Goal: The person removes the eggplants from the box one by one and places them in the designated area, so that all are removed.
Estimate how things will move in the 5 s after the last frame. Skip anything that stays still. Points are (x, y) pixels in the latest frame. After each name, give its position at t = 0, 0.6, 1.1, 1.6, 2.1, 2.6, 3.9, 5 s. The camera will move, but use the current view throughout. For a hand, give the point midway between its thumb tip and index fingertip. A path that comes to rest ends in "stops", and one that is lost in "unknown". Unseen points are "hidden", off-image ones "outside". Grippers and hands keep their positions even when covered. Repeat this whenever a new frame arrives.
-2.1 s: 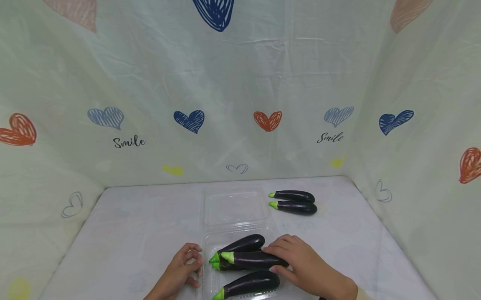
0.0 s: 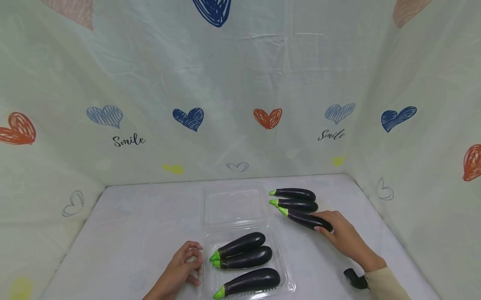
dark purple eggplant: (307, 220) (299, 223) (297, 220) (296, 218) stops
dark purple eggplant: (249, 281) (249, 281) (249, 281) (249, 281) (249, 281) (249, 281) (248, 282) (254, 268)
right hand: (314, 224) (308, 226) (306, 223) (301, 223) (274, 249) (258, 272) (261, 282) (268, 264)

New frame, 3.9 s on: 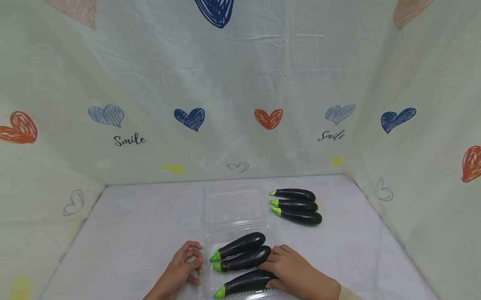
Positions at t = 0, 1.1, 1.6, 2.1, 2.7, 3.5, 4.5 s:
dark purple eggplant: (249, 282) (254, 268) (264, 253) (278, 240) (294, 232) (310, 228) (307, 232)
right hand: (261, 282) (268, 264) (280, 251) (293, 241) (309, 234) (325, 231) (319, 234)

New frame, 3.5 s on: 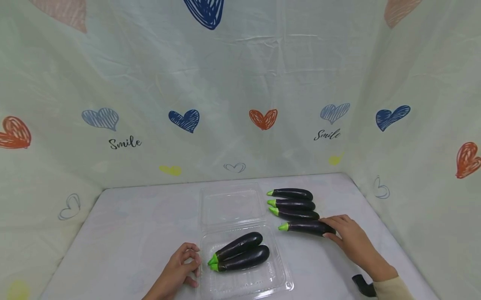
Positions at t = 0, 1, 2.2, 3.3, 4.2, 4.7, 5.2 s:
right hand: (322, 230) (317, 234) (314, 232) (311, 232) (279, 244) (260, 259) (254, 266)

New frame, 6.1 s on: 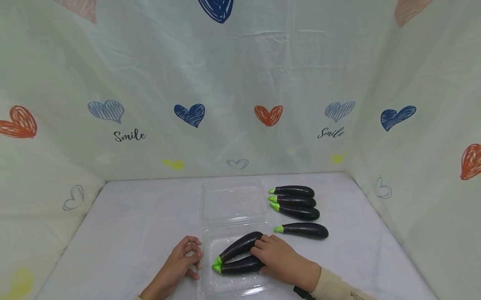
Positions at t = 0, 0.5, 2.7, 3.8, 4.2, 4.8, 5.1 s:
dark purple eggplant: (243, 266) (243, 262) (308, 237) (302, 239) stops
right hand: (255, 269) (256, 266) (320, 248) (314, 249) (313, 246) (311, 248) (307, 246)

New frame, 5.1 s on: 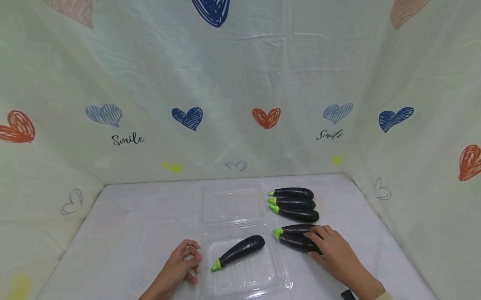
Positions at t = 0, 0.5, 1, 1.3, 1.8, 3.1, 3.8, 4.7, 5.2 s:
dark purple eggplant: (240, 250) (240, 250) (240, 250) (240, 250) (239, 251) (241, 257) (264, 239) (304, 240) (312, 246)
right hand: (307, 248) (291, 243) (268, 245) (258, 248) (250, 252) (254, 258) (279, 242) (319, 248) (327, 256)

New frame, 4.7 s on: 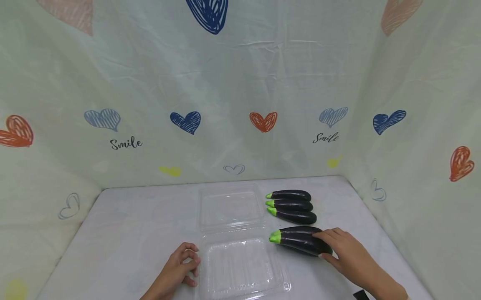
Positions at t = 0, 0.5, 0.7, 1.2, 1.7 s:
dark purple eggplant: (301, 242) (310, 248) (311, 249) (310, 260) (304, 259)
right hand: (317, 250) (325, 257) (326, 259) (324, 270) (318, 268)

